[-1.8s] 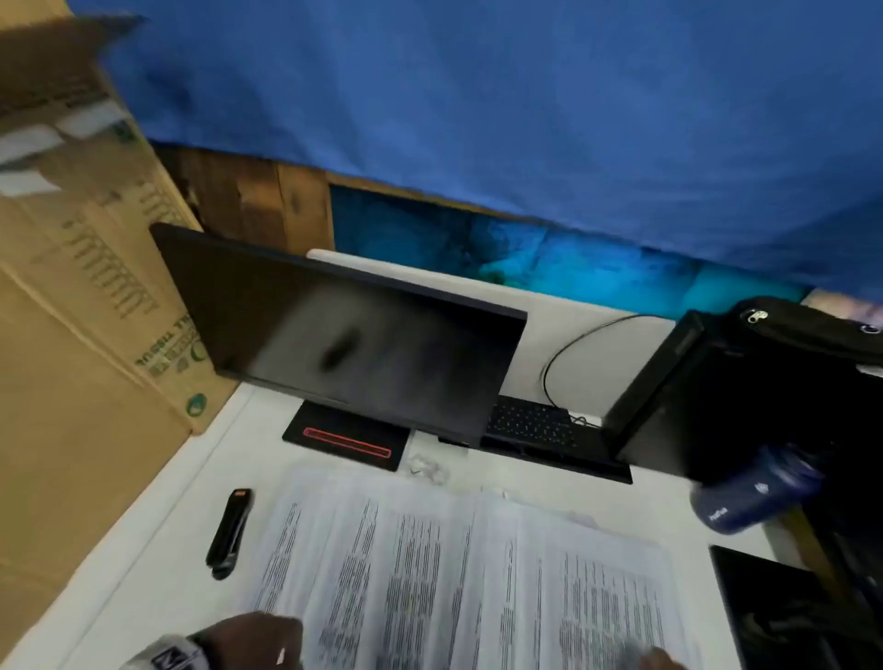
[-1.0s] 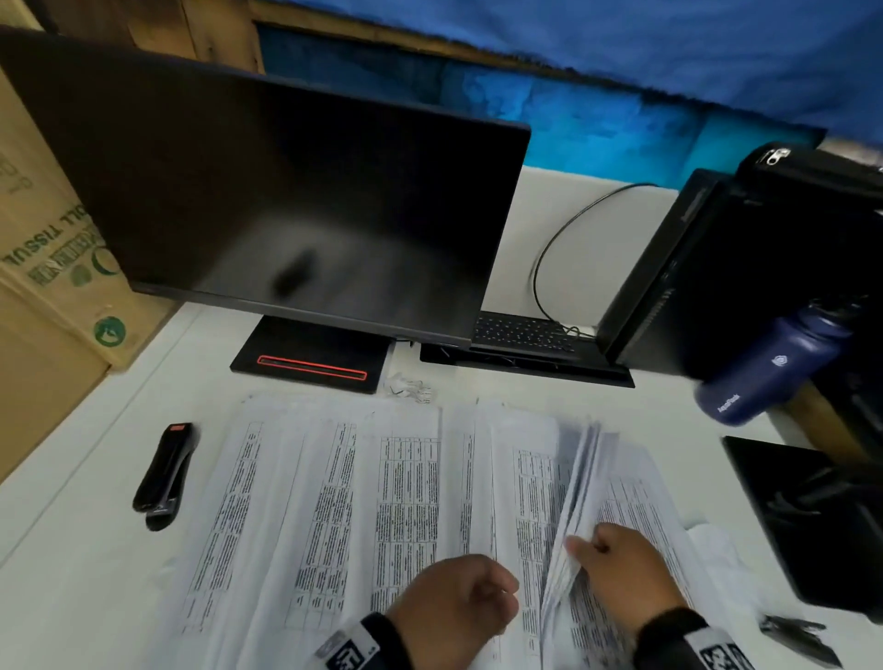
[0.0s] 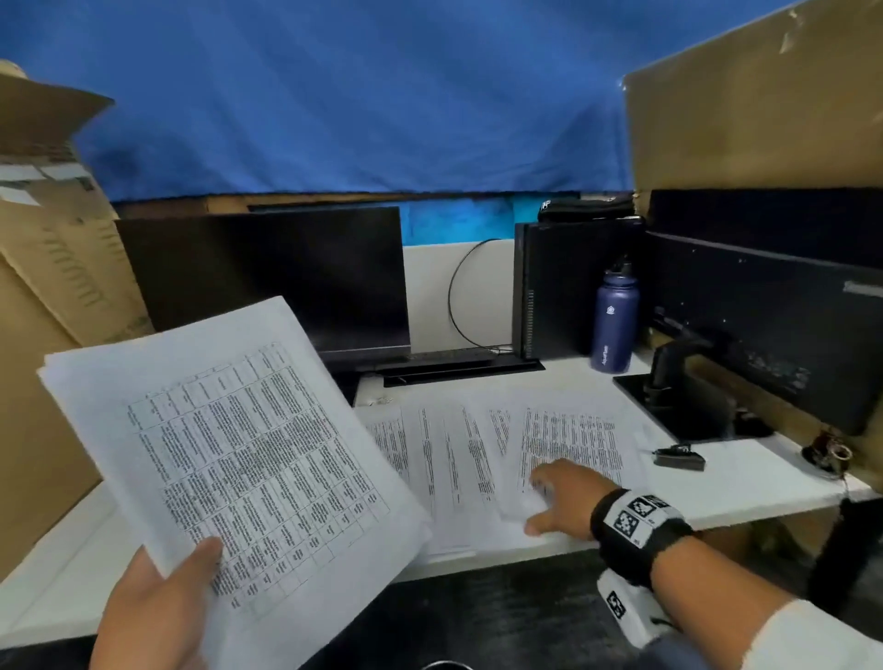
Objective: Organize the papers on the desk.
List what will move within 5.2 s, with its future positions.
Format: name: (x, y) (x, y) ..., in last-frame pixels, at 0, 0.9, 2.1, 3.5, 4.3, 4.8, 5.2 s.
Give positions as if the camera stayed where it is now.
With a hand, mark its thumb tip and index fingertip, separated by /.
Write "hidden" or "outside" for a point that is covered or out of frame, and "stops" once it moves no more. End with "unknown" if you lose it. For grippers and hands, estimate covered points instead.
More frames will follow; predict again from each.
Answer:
stack of printed papers: (241, 477) (334, 431) (425, 409) (329, 383) (275, 456) (281, 457) (293, 474)
printed paper set: (568, 456) (401, 464) hidden hidden hidden hidden hidden
printed paper set with torn corner: hidden (542, 424) (542, 424) (542, 424) (463, 447) (456, 446) (444, 397)
left hand: (224, 525)/(210, 528) (341, 502)/(334, 507) (417, 477)/(407, 470) (298, 434)/(307, 425) (243, 507)/(243, 486) (241, 503)/(249, 488) (246, 513)/(250, 495)
right hand: (522, 533)/(535, 490) (473, 505)/(480, 482) (502, 433)/(483, 437) (479, 501)/(488, 444) (428, 539)/(459, 493) (428, 544)/(463, 499) (494, 447)/(503, 457)

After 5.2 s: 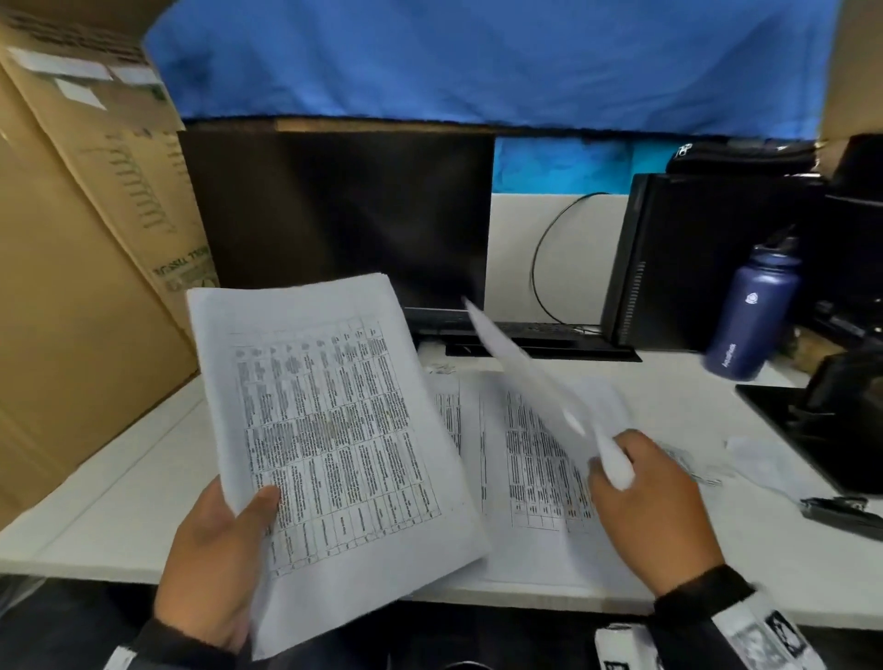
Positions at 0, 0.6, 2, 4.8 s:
stack of printed papers: (331, 449) (515, 385) (515, 358) hidden
printed paper set with torn corner: (552, 394) (482, 365) (597, 312) hidden
left hand: (274, 484)/(281, 465) (391, 453)/(402, 434) (457, 429)/(449, 387) unknown
right hand: (591, 461)/(606, 478) (437, 578)/(448, 570) (615, 461)/(648, 385) unknown

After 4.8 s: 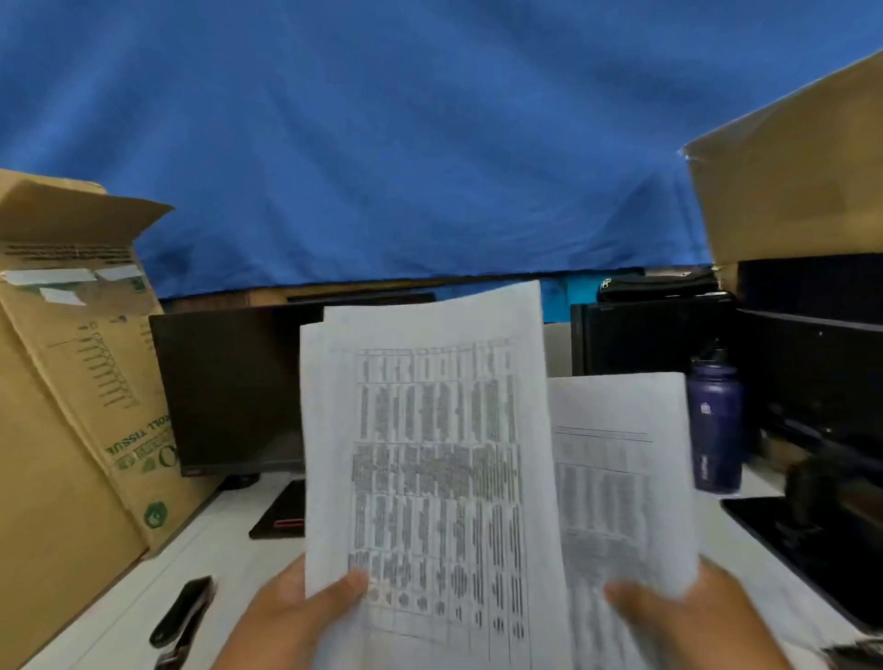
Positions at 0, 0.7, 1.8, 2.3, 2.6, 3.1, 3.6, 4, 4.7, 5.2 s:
stack of printed papers: hidden (439, 520) (481, 588) (653, 496) (663, 501) (668, 514) (473, 593) (452, 503) (471, 573) (463, 585)
printed paper set: hidden hidden hidden (453, 665) (476, 662) (340, 479) (457, 577) hidden hidden hidden

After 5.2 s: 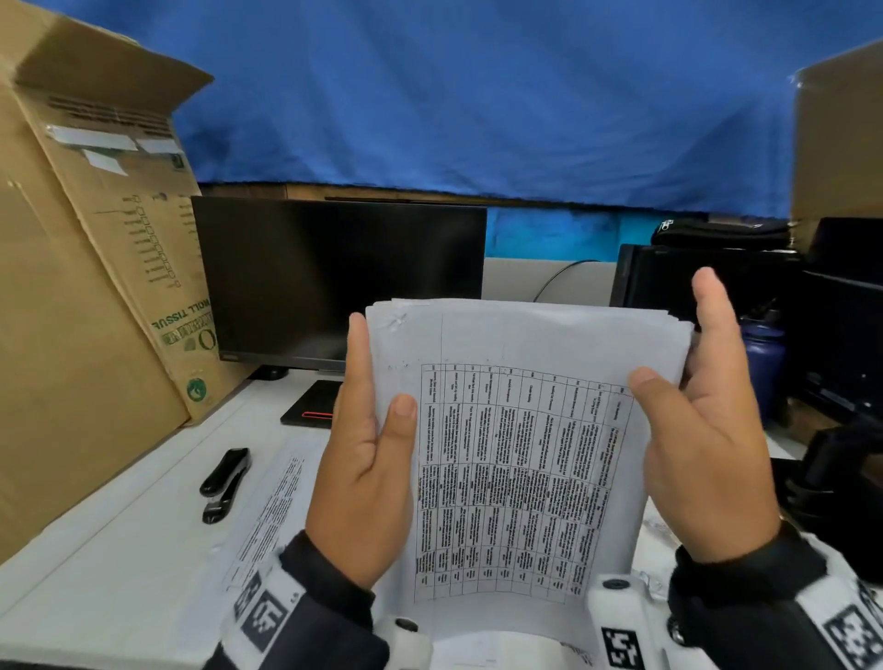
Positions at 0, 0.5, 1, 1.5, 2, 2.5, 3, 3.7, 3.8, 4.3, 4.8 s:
stack of printed papers: (513, 477) (522, 485) (512, 448) (514, 479) (512, 471) (652, 424) (660, 429) (512, 513) (510, 495) (514, 481) (506, 484)
printed paper set: hidden hidden hidden hidden hidden (412, 533) (384, 481) (499, 503) (499, 485) hidden hidden
left hand: (410, 397)/(358, 315) (405, 439)/(393, 368) (415, 483)/(420, 429) (411, 453)/(425, 438) (428, 538)/(438, 508) (371, 564)/(331, 492) (332, 502)/(326, 488) (440, 538)/(435, 523) (439, 514)/(431, 493) (431, 544)/(415, 508) (421, 511)/(428, 477)
right hand: (637, 371)/(698, 273) (645, 363)/(630, 316) (479, 442)/(409, 336) (645, 406)/(684, 336) (562, 528)/(566, 507) (671, 496)/(684, 480) (690, 498)/(709, 489) (582, 535)/(565, 547) (642, 497)/(581, 509) (602, 549)/(602, 505) (587, 508)/(586, 466)

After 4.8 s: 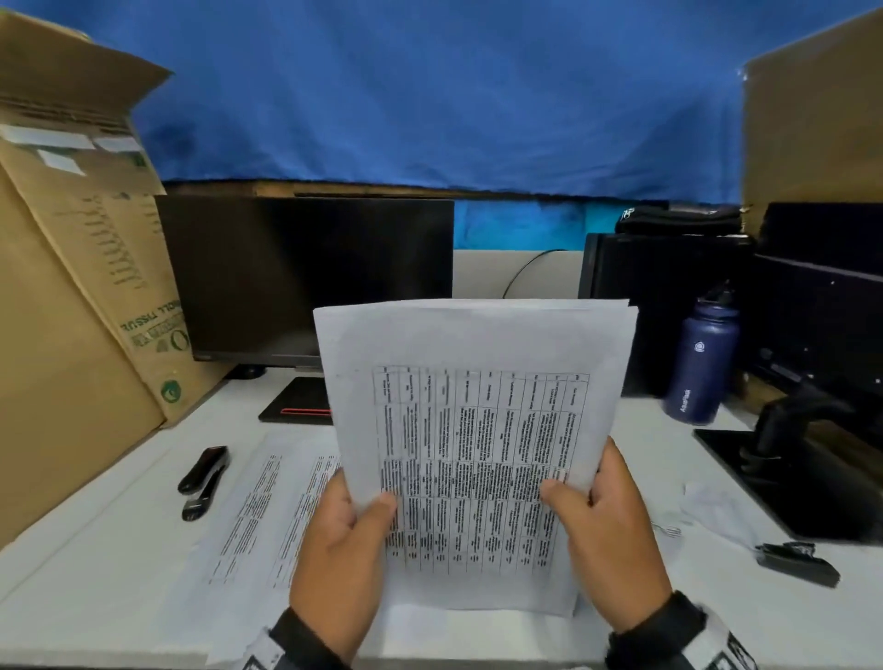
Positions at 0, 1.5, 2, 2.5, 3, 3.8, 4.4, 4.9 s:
stack of printed papers: (472, 463) (574, 428) (484, 480) (507, 480) (509, 474) (517, 471) (550, 450) (462, 465)
printed paper set: (306, 511) (284, 355) (484, 478) hidden hidden hidden hidden hidden
printed paper set: (248, 518) (248, 518) (248, 518) (248, 518) (248, 518) (317, 521) (278, 373) (445, 470)
left hand: (393, 493)/(398, 461) (200, 405)/(187, 382) (405, 496)/(406, 478) (430, 515)/(425, 481) (412, 501)/(421, 471) (254, 514)/(228, 463) (222, 439)/(243, 395) (390, 498)/(392, 470)
right hand: (547, 481)/(544, 442) (606, 472)/(612, 452) (533, 518)/(526, 495) (571, 518)/(631, 429) (572, 509)/(580, 458) (574, 504)/(574, 473) (597, 493)/(599, 466) (548, 490)/(533, 480)

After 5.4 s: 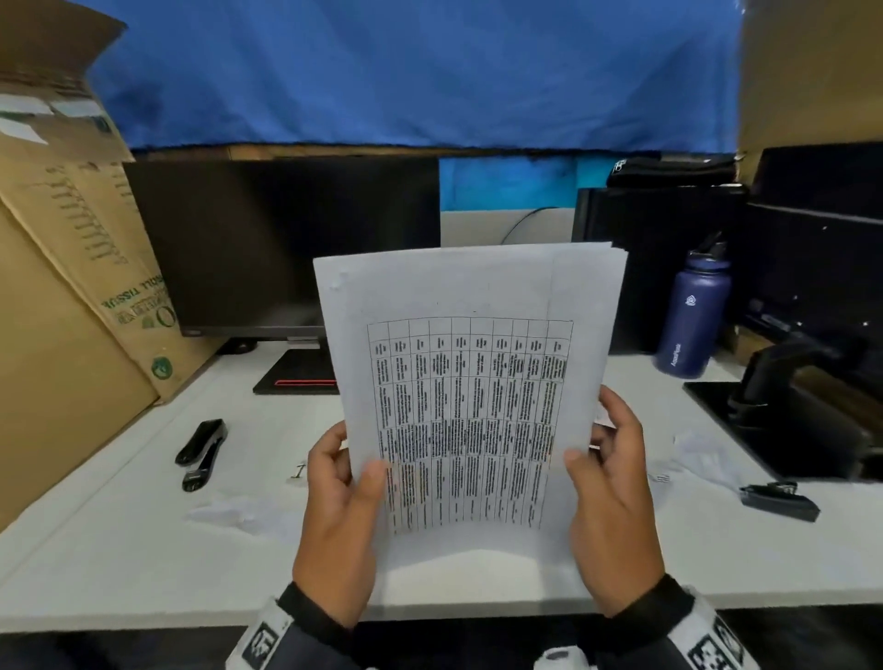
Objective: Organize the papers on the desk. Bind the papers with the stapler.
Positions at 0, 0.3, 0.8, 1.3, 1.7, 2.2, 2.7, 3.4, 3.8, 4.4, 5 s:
stack of printed papers: (466, 414) (466, 412) (453, 392) (449, 356) (476, 337) (486, 418) (482, 411) (478, 408) (475, 416) (331, 497) (125, 516)
left hand: (387, 460)/(368, 428) (384, 472)/(391, 452) (355, 483)/(376, 468) (330, 287)/(347, 284) (384, 326)/(246, 219) (389, 427)/(390, 397) (358, 310)/(389, 298) (362, 338)/(386, 328) (379, 421)/(398, 419) (234, 510)/(226, 491) (2, 541)/(36, 535)
right hand: (572, 449)/(588, 388) (579, 411)/(554, 402) (542, 422)/(552, 380) (525, 303)/(494, 288) (578, 345)/(584, 339) (557, 441)/(575, 401) (597, 280)/(609, 212) (586, 304)/(607, 244) (573, 384)/(567, 363) (681, 419)/(687, 421) (299, 405)/(317, 402)

